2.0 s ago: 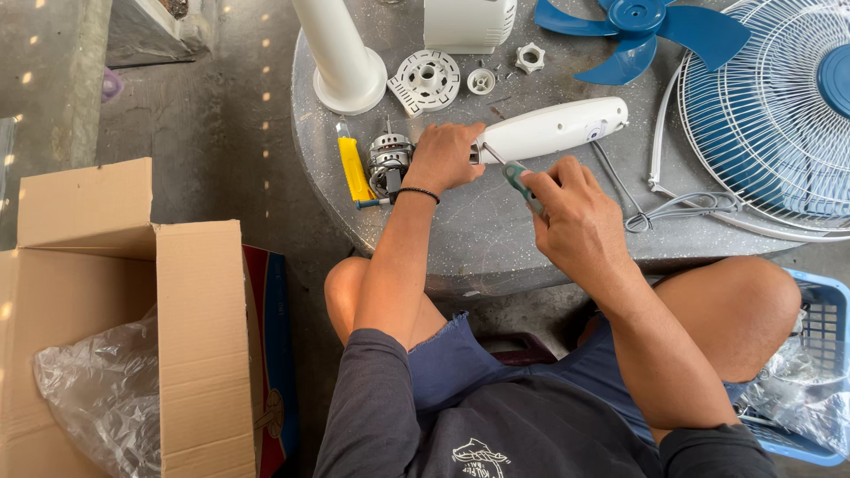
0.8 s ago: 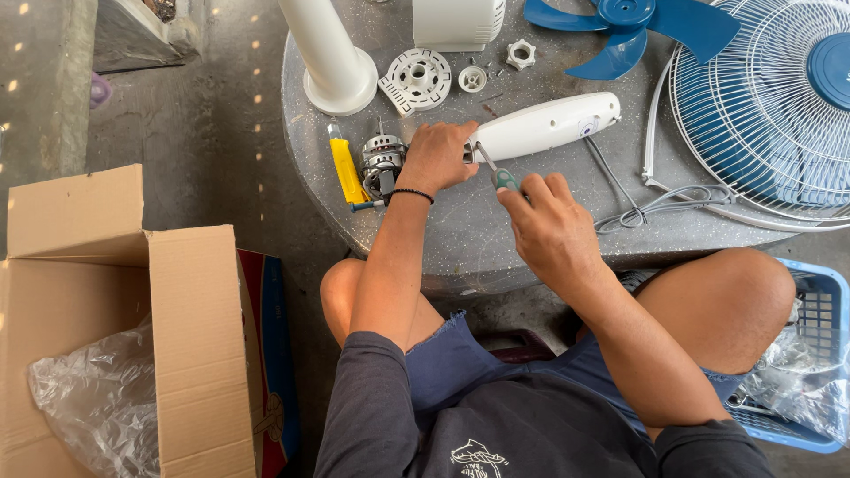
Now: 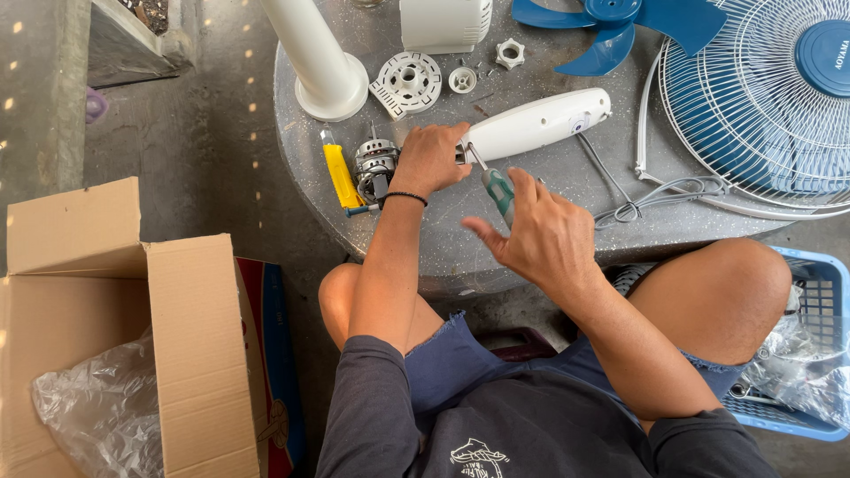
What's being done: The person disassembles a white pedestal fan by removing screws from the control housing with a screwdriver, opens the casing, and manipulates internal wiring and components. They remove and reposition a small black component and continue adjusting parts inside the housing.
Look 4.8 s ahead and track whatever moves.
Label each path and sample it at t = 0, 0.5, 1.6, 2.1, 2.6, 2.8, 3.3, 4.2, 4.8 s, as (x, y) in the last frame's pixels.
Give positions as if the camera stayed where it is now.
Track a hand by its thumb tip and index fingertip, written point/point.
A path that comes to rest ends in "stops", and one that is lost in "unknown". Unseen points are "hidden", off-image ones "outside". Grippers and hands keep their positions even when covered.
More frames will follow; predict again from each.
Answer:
green-handled screwdriver: (494, 181) (497, 177) (499, 179) (495, 178) (498, 178) (497, 181) (499, 180) (504, 175) (526, 191)
right hand: (477, 225)/(518, 183) (475, 211)/(519, 183) (494, 207)/(516, 181) (495, 206)/(515, 188) (505, 215)/(505, 185) (486, 228)/(521, 192) (504, 205)/(523, 186) (511, 204)/(528, 181) (534, 209)/(554, 197)

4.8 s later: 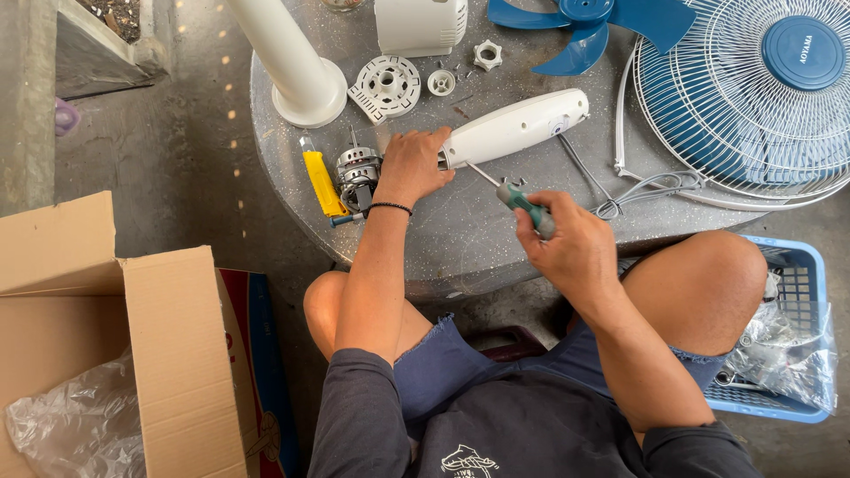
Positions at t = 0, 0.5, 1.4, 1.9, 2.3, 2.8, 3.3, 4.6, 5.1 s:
green-handled screwdriver: (510, 195) (569, 204) (593, 200) (581, 200) (547, 213) (497, 205) (475, 194) (469, 196) (463, 192)
left hand: (450, 175)/(447, 136) (457, 184)/(450, 118) (507, 195)/(505, 176) (424, 179)/(431, 152) (428, 173)/(433, 146) (426, 175)/(434, 133) stops
right hand: (519, 213)/(537, 201) (590, 212)/(599, 204) (622, 205)/(624, 202) (606, 226)/(614, 207) (572, 237)/(580, 217) (514, 230)/(525, 210) (483, 217)/(497, 199) (464, 215)/(488, 209) (453, 223)/(473, 193)

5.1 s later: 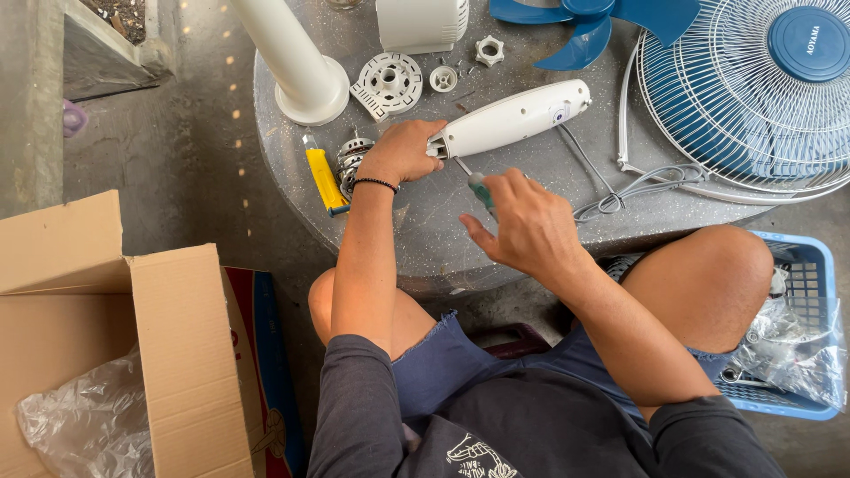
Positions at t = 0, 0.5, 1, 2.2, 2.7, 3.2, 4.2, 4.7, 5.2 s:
right hand: (466, 214)/(487, 185) (493, 215)/(476, 202) (475, 217)/(484, 197) (476, 208)/(506, 211) (484, 206)/(498, 177) (502, 224)/(488, 219) (478, 218)/(508, 206) (483, 229)/(507, 207) (487, 209)/(502, 187)

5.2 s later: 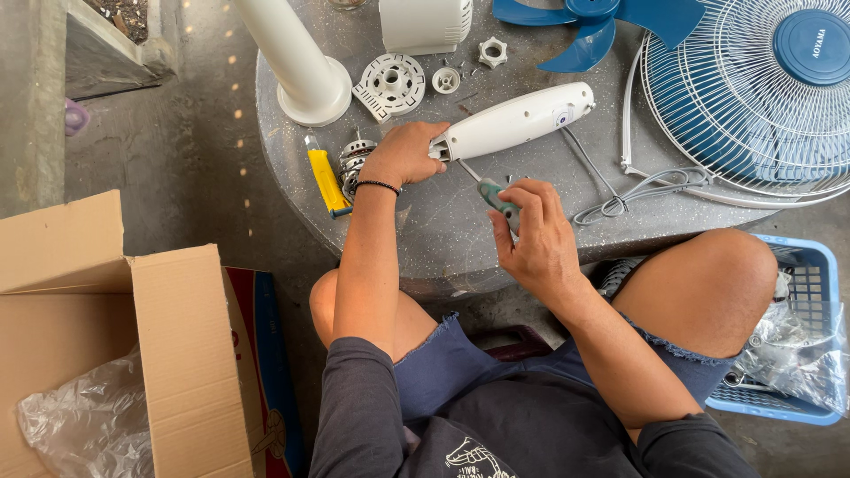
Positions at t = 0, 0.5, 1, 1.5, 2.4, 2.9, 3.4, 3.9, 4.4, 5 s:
green-handled screwdriver: (489, 190) (484, 190) (484, 193) (489, 198) (518, 203) (589, 214) (602, 212) (603, 193) (572, 203) (562, 204)
white fan control housing with motor: (486, 121) (484, 122) (485, 120) (487, 121) (489, 126) (496, 131) (487, 140) stops
white housing cover: (521, 123) (518, 123) (519, 122) (521, 124) (523, 129) (532, 138) stops
left hand: (443, 172)/(448, 126) (441, 172)/(447, 126) (441, 172)/(446, 126) (442, 172)/(447, 126) (443, 176)/(449, 129) (483, 189)/(485, 133) (513, 197)/(501, 199) (511, 189)/(493, 197) (477, 171)/(461, 172) (451, 201)/(449, 143)
right hand: (489, 211)/(505, 189) (488, 216)/(504, 187) (491, 226)/(509, 189) (489, 221)/(507, 197) (541, 234)/(525, 220) (609, 240)/(607, 221) (624, 233)/(622, 215) (612, 212)/(618, 195) (556, 234)/(562, 213) (550, 186)/(552, 154)

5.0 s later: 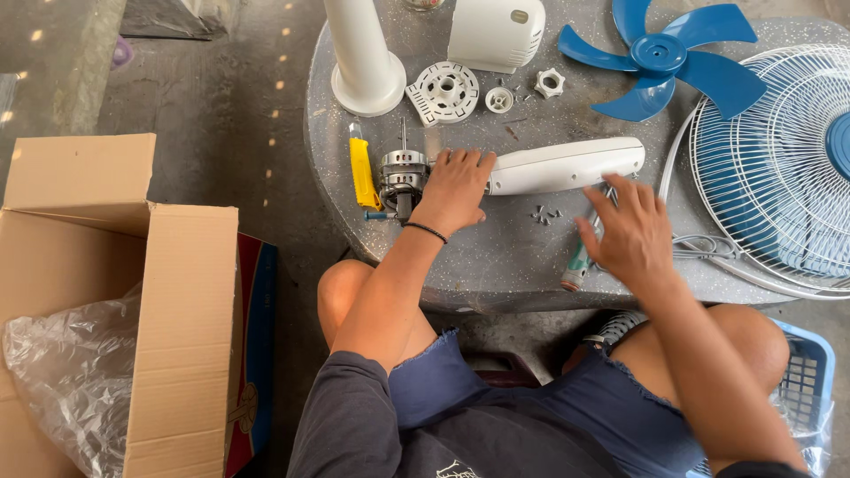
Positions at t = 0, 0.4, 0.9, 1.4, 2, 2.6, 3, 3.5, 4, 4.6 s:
white housing cover: (564, 171) (556, 177) (555, 182) (553, 191) (553, 189) (560, 184) (565, 186) (565, 179) (574, 189) (566, 175)
left hand: (479, 213)/(490, 156) (478, 199)/(488, 160) (480, 200)/(505, 155) (478, 189)/(505, 147) (472, 186)/(496, 143) (476, 186)/(495, 135) (525, 236)/(515, 202) (529, 211)/(524, 181) (541, 227)/(538, 200) (526, 206)/(531, 169)
right hand: (580, 221)/(590, 190) (571, 196)/(568, 147) (571, 192)/(570, 146) (572, 196)/(566, 155) (569, 211)/(570, 158) (623, 162)/(627, 156) (624, 165)/(627, 162) stops

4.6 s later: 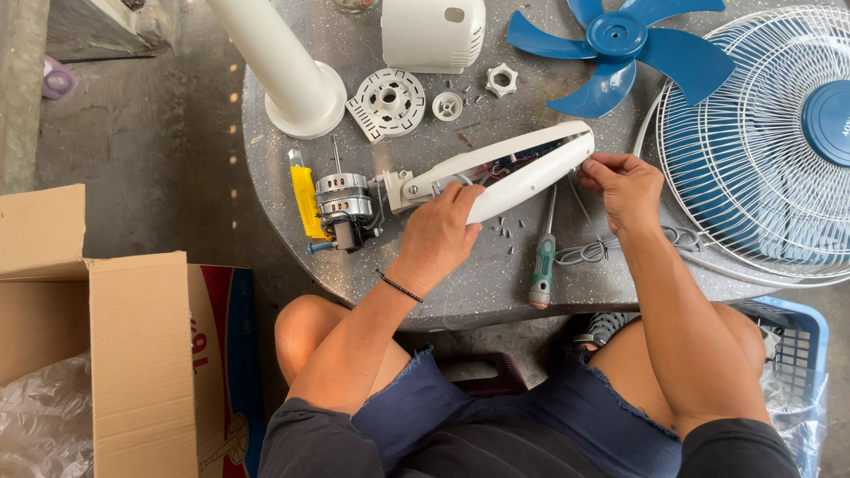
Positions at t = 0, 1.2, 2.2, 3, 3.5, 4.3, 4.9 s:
white housing cover: (529, 182) (526, 178) (524, 178) (525, 178) (528, 188) (532, 191) (513, 218)
small dark bolt: hidden hidden hidden (581, 172) (594, 174) (609, 180) (599, 178)
left hand: (479, 229)/(478, 190) (477, 227)/(473, 188) (474, 226)/(471, 189) (475, 228)/(472, 191) (478, 230)/(477, 199) (473, 234)/(479, 220) (456, 220)/(467, 209)
right hand: (590, 161)/(593, 159) (587, 168)/(596, 166) (587, 167)/(584, 166) (596, 161)/(592, 161) (588, 180)/(604, 167) (602, 193)/(600, 172) (600, 191)/(606, 175)

